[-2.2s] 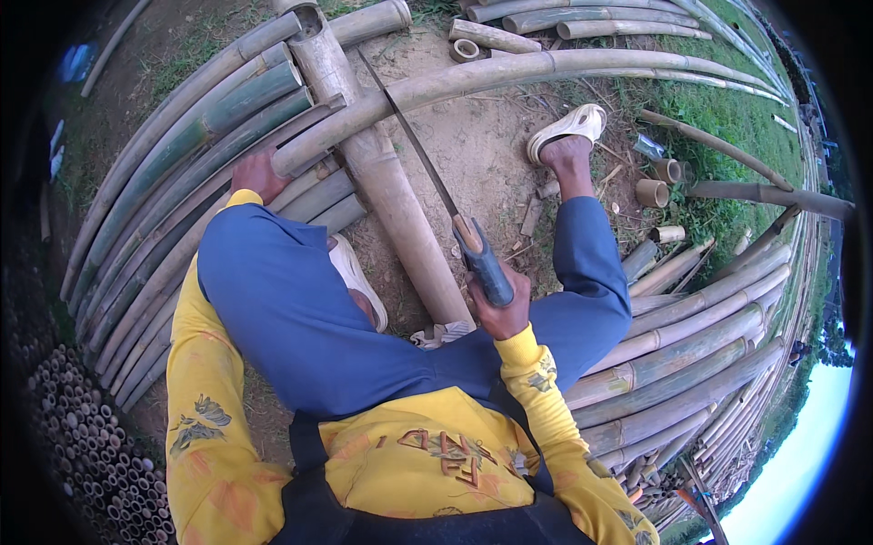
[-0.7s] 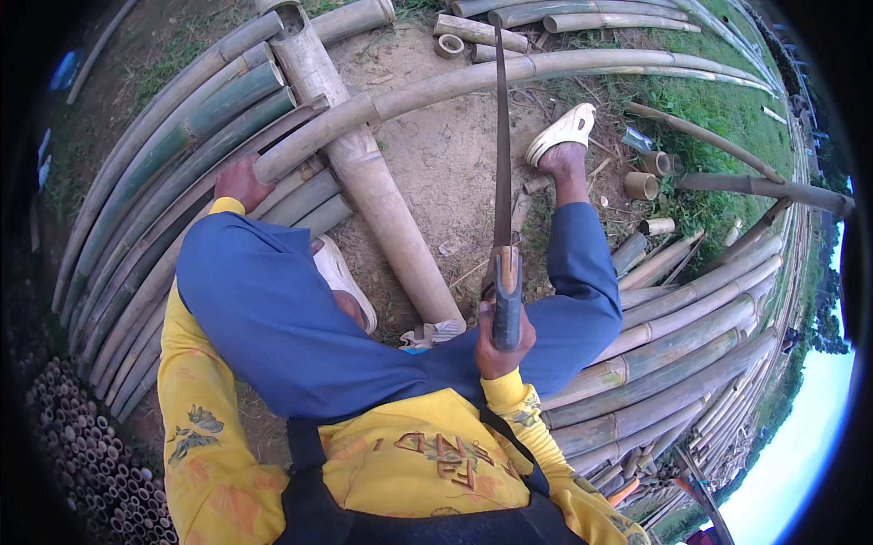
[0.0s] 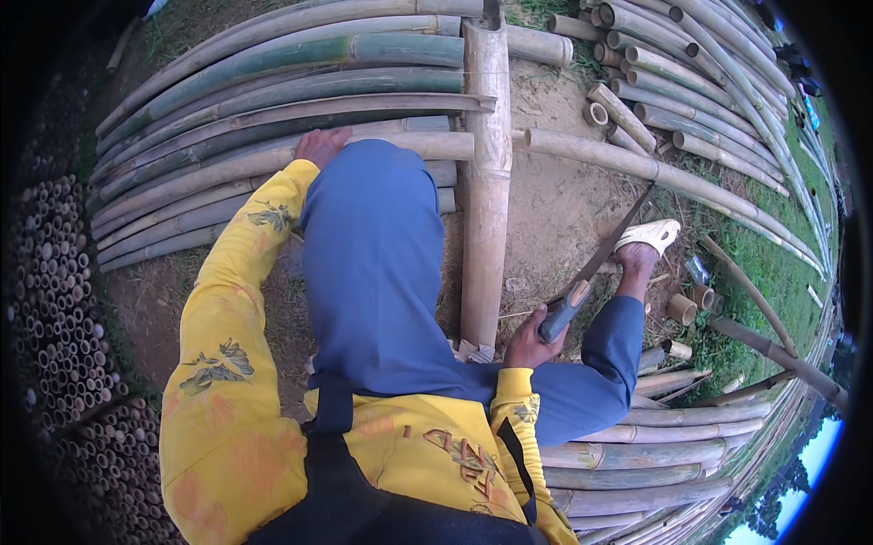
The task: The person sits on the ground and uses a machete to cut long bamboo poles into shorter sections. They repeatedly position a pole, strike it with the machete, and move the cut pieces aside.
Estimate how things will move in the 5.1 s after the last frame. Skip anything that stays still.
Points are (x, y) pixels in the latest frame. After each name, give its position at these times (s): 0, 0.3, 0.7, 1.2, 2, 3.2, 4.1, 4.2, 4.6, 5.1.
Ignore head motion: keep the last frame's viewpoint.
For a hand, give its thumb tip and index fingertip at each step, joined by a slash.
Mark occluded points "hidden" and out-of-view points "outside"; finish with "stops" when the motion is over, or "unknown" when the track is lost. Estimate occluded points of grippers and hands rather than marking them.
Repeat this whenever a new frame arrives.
hand saw with dark handle: (595, 263) (547, 267) (557, 241) (588, 241) (625, 266) (566, 226) stops
tan bamboo section: (273, 158) (262, 156) (265, 153) (293, 124) stops
long greenish bamboo pole: (689, 184) (689, 184) (689, 184) (689, 184) (742, 220) (579, 174) (589, 170) (571, 155) (423, 135) (459, 138)
left hand: (348, 149)/(348, 132) (343, 149)/(340, 123) (353, 156)/(342, 122) (394, 103)/(396, 72) (562, 164)/(566, 133) (193, 178)/(204, 159) (526, 173)/(533, 148) (500, 161)/(507, 135) (251, 161)/(262, 128) (307, 145)/(297, 110)
right hand: (541, 307)/(547, 309) (524, 301)/(545, 292) (518, 279)/(544, 264) (506, 282)/(522, 265) (520, 284)/(534, 269) (534, 295)/(545, 275) (524, 296)/(531, 275) (530, 292)/(536, 270) (527, 288)/(534, 265) (529, 268)/(538, 247)

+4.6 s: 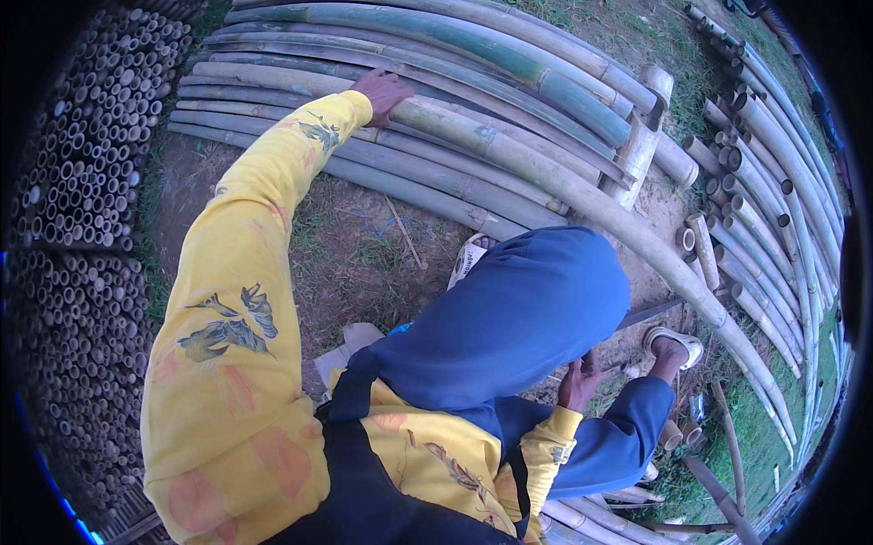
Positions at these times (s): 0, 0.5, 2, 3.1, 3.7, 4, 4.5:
long greenish bamboo pole: (580, 191) (616, 214) (572, 173) (533, 173) stops
thin split bamboo strip: (436, 80) (436, 80) (424, 77) (397, 89) (368, 83) (388, 103) (387, 100)
left hand: (385, 118)/(410, 95) (453, 135)/(461, 99) (481, 141)/(463, 97) (377, 72)/(396, 77) (344, 64)/(363, 69) (362, 77)/(357, 84) (491, 181)/(504, 149)
right hand: (573, 354)/(585, 336) (583, 337)/(596, 322) (612, 180)/(620, 166) (591, 210)/(594, 176) (553, 183)/(553, 147) (550, 196)/(556, 165) (546, 193)/(551, 168)

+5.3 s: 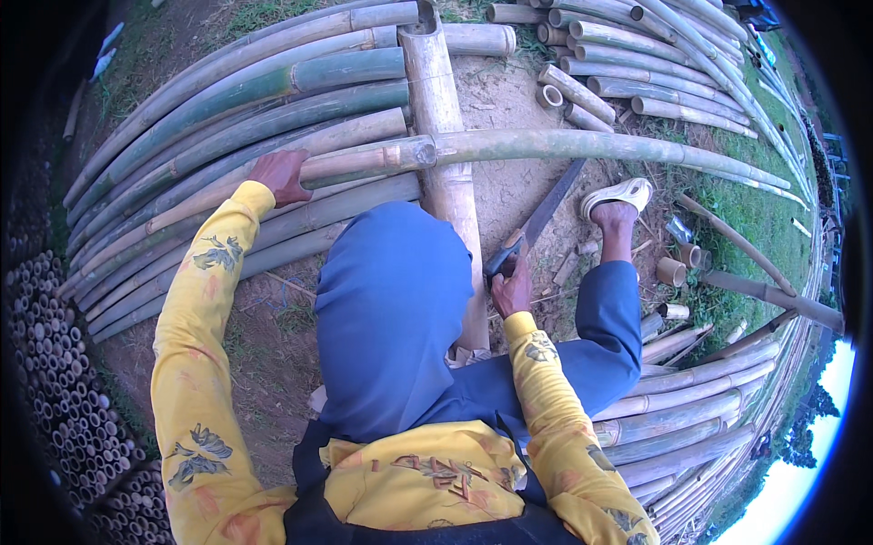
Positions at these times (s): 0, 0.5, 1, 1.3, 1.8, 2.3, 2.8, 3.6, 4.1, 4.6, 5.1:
hand saw with dark handle: (537, 221) (548, 222) (612, 279) (552, 210) (529, 201) (517, 198) (515, 201) (517, 241) (520, 228) (516, 238) (516, 246)
long greenish bamboo pole: (471, 144) (541, 140) (571, 148) (571, 149) (554, 145) (544, 142) (541, 141) (538, 140) (534, 138) stops
thin split bamboo strip: (225, 191) (259, 176) (266, 169) (263, 171) (263, 171) (257, 170) (257, 171) (260, 171) (261, 170) (269, 168) (271, 165)
left hand: (306, 196)/(302, 162) (359, 175)/(352, 148) (382, 170)/(377, 137) stops
right hand: (498, 273)/(510, 259) (498, 279)/(510, 270) (552, 359)/(561, 358) (532, 297)/(541, 295) (511, 285)/(522, 283) (504, 286)/(516, 287) (500, 288)/(510, 277) (506, 325)/(514, 308) (508, 315)/(514, 300) (506, 324)/(511, 313) (505, 333)/(511, 315)

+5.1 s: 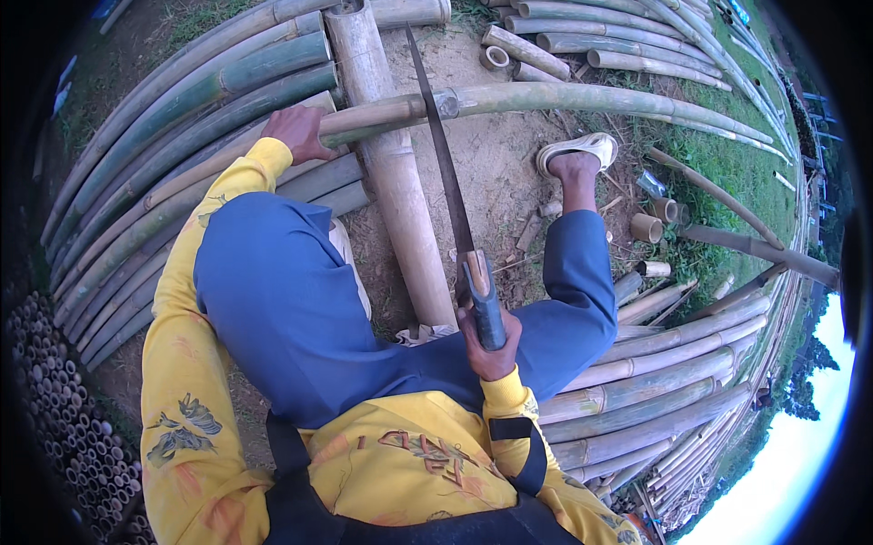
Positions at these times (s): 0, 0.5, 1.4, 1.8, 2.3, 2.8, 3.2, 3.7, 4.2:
hand saw with dark handle: (457, 215) (444, 133) (446, 140) (454, 173) (454, 169) (456, 170) (470, 246) (465, 220) (456, 184)
thin split bamboo strip: (216, 163) (199, 172) (210, 137) stops
left hand: (331, 152)/(323, 116) (342, 131)/(327, 107) (345, 141)/(340, 114) (345, 144)/(340, 118) (341, 142)/(338, 116) (347, 136)/(340, 111) (339, 141)/(332, 117) (342, 140)/(335, 114) (343, 133)/(337, 111)
right hand: (459, 307)/(464, 288) (452, 218)/(457, 212) (450, 234)/(459, 234) (465, 275)/(468, 265) (465, 278)/(470, 269) (463, 275)/(468, 266) (478, 334)/(481, 320) (474, 308)/(478, 297) (466, 285)/(470, 270)

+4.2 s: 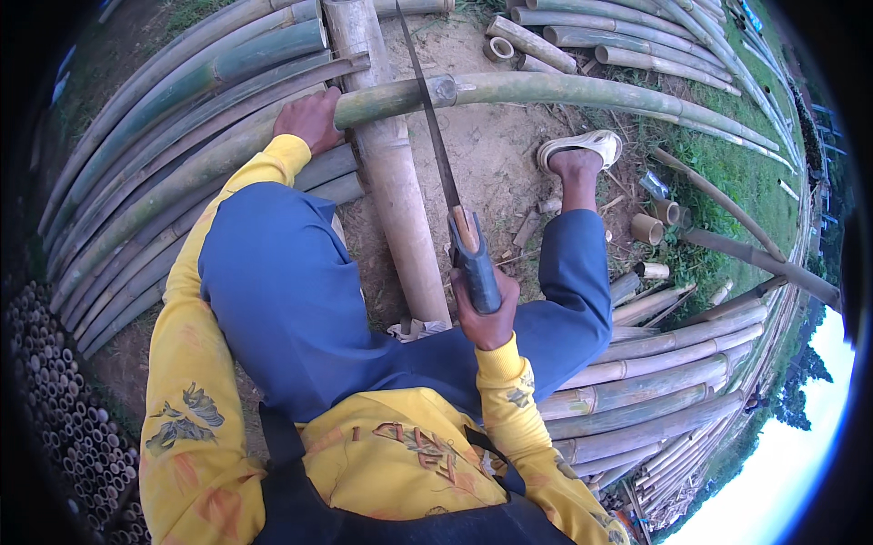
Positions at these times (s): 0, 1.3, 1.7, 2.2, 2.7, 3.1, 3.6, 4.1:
hand saw with dark handle: (447, 180) (465, 254) (447, 177) (476, 270) (471, 252) (464, 233) (480, 274) (479, 287)
long greenish bamboo pole: (469, 89) (463, 93) (471, 106) (466, 107) (466, 101) (468, 105) stops
left hand: (334, 125)/(328, 102) (332, 132)/(323, 109) (340, 147)/(330, 122) (339, 157)/(330, 128) stops
right hand: (456, 283)/(460, 268) (472, 337)/(477, 326) (458, 265)/(464, 258) (487, 364)/(493, 357) (481, 339)/(485, 332) (474, 320)/(478, 313) (488, 358)/(495, 351) (485, 366)/(490, 352)

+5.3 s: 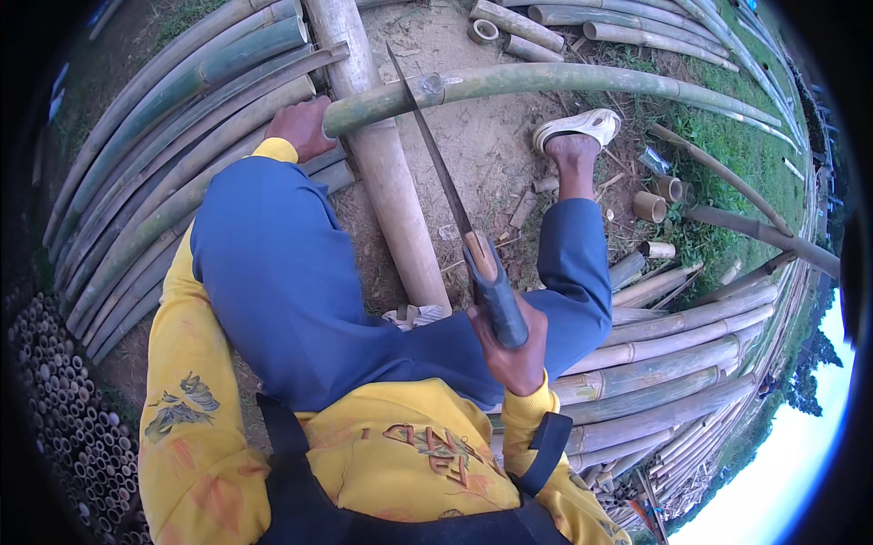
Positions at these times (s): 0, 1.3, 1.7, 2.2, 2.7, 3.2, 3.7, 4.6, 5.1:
hand saw with dark handle: (458, 211) (443, 156) (433, 116) (433, 126) (435, 152) (455, 182) (515, 202) (501, 163) (499, 165)
long greenish bamboo pole: (457, 84) (461, 76) (469, 79) (464, 78) (457, 75) (606, 47) (606, 47) (606, 47) (615, 44)
mottled green bamboo section: hidden hidden hidden hidden hidden (186, 200) (182, 191) (178, 225) hidden
left hand: (329, 140)/(322, 113) (331, 133)/(327, 104) (334, 135)/(328, 108) (334, 133)/(327, 105) (332, 133)/(324, 107) (333, 139)/(324, 111) (313, 129)/(308, 96) (266, 156)/(251, 136) (412, 65)/(416, 42)
right hand: (475, 318)/(481, 299) (456, 252)/(463, 247) (445, 218)/(454, 214) (448, 223)/(457, 221) (451, 252)/(456, 238) (468, 264)/(475, 252) (460, 253)/(476, 247) (444, 218)/(452, 211) (435, 224)/(440, 219)

